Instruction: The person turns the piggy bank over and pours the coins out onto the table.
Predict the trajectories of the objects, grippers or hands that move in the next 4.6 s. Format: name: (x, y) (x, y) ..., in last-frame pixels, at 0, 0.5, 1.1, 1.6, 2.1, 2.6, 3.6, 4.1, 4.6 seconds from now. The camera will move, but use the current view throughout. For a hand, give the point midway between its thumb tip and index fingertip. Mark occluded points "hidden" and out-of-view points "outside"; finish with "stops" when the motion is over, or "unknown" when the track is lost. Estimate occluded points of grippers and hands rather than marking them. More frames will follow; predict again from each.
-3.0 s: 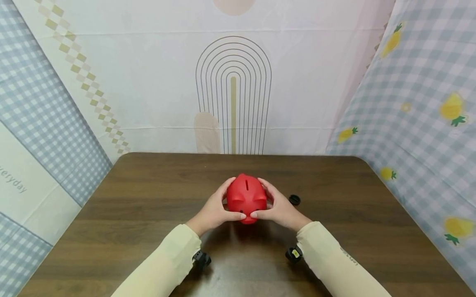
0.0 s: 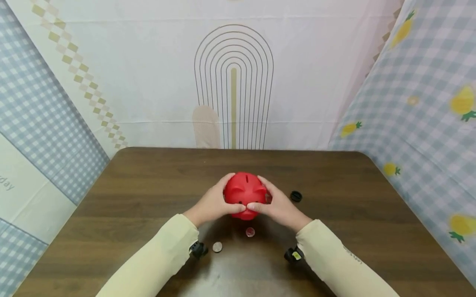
red piggy bank: (245, 196) (246, 192) (247, 190) (248, 197) (247, 192) (248, 186) (247, 185) (244, 188) (244, 191)

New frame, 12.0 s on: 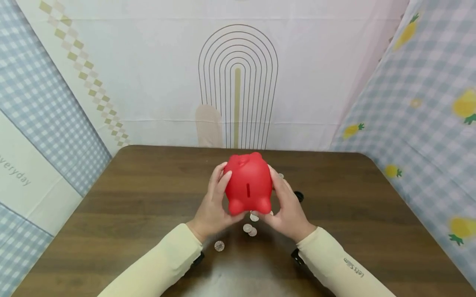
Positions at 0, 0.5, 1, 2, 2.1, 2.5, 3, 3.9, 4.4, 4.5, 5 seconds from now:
red piggy bank: (248, 183) (251, 182) (253, 180) (252, 181) (250, 178) (251, 177) (249, 179) (250, 182) (248, 196) (248, 192) (248, 184)

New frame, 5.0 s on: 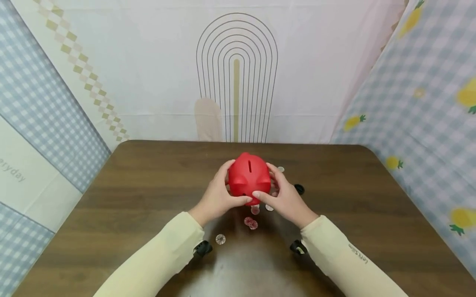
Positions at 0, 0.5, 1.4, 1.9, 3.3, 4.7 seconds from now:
red piggy bank: (249, 178) (251, 170) (240, 168) (232, 178) (223, 179) (218, 180)
left hand: (246, 179) (246, 175) (234, 174) (227, 183) (220, 181) (214, 179)
right hand: (260, 178) (262, 174) (251, 173) (243, 182) (232, 180) (225, 177)

